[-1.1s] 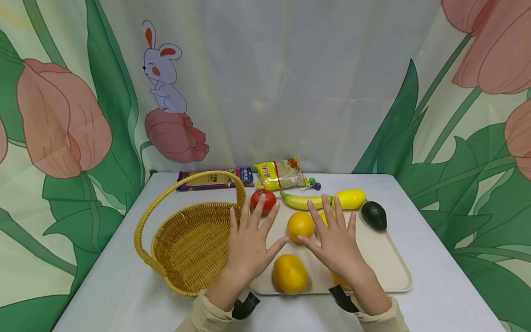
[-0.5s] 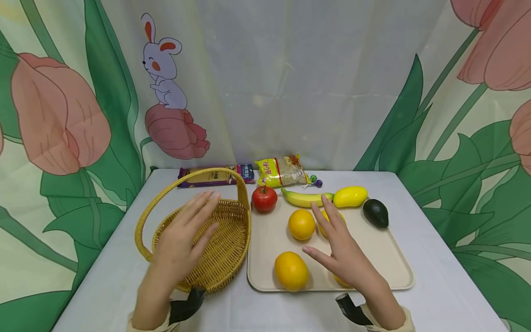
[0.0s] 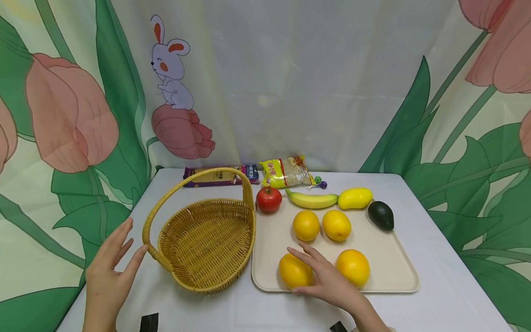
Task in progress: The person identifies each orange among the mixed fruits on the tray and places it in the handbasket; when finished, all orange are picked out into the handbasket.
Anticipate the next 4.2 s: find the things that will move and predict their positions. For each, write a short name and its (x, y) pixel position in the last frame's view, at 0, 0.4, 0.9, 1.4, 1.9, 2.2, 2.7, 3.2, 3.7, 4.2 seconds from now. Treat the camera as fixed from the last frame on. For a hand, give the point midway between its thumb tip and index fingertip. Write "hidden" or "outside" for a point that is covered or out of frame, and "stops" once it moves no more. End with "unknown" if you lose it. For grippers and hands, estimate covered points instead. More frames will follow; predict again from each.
orange: (295, 271) (295, 271) (293, 270) (287, 246) (261, 227) (255, 224) (241, 219) (220, 215) (205, 216) (198, 215)
left hand: (140, 237) (150, 237) stops
right hand: (292, 270) (290, 277) (289, 275) (282, 251) (256, 233) (250, 229) (235, 225) (214, 220) (198, 220) (190, 219)

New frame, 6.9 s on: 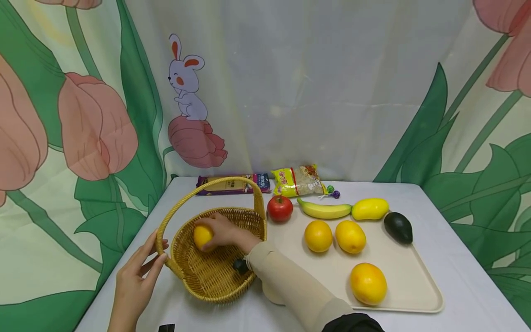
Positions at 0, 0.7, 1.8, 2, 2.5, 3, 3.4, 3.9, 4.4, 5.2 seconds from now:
right hand: (199, 238) (203, 230) (225, 213) (230, 212) (244, 208) (261, 205) (279, 205) (301, 204) (315, 207) (322, 225)

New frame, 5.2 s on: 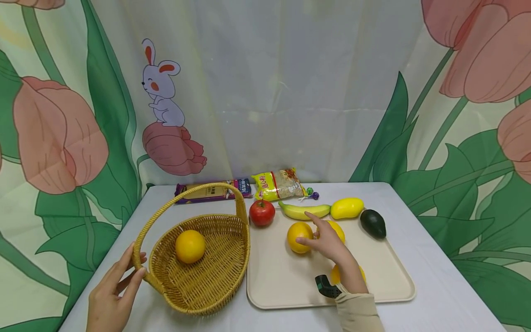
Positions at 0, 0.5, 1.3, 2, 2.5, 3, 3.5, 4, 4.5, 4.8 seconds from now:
orange: (300, 238) (298, 237) (297, 236) (297, 236) (297, 231) (294, 225) (289, 224) (285, 224) (280, 224) (279, 224)
right hand: (303, 226) (300, 232) (297, 234) (296, 235) (297, 228) (293, 222) (288, 221) (283, 222) (278, 223) (277, 222)

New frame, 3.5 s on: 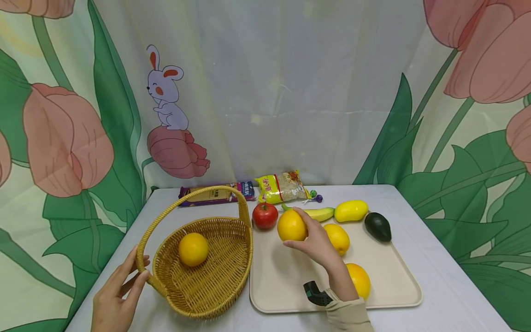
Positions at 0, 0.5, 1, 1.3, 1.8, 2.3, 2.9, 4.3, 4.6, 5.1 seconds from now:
orange: (292, 227) (287, 227) (282, 227) (281, 227) (276, 227) (268, 229) (260, 233) (237, 242) (231, 246) (224, 250)
right hand: (291, 224) (286, 225) (281, 226) (280, 225) (274, 226) (267, 228) (257, 232) (235, 242) (228, 245) (221, 249)

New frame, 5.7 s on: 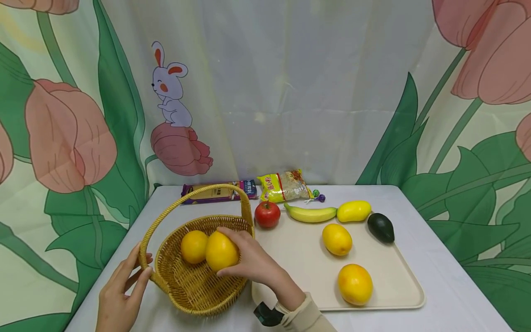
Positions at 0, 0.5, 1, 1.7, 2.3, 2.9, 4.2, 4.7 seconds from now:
orange: (222, 253) (217, 257) (213, 262) (207, 271) (205, 277) (204, 282) stops
right hand: (218, 251) (214, 256) (209, 262) (203, 274) (201, 280) (199, 286) (199, 287) (198, 281)

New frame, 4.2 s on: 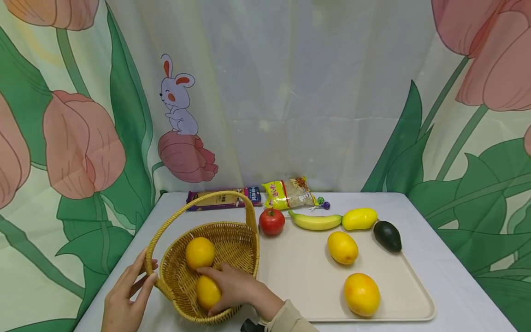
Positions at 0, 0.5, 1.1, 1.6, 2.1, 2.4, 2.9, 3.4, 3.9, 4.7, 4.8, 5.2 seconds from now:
orange: (362, 294) (362, 294) (362, 294) (362, 294) (360, 293) (357, 292) (357, 293) (355, 291) (341, 272) (323, 259) (321, 259) (313, 257)
right hand: (203, 294) (202, 288) (286, 241) (363, 270) (362, 288) (357, 289) (357, 294) (354, 291) (342, 272) (324, 258) (321, 257) (314, 256)

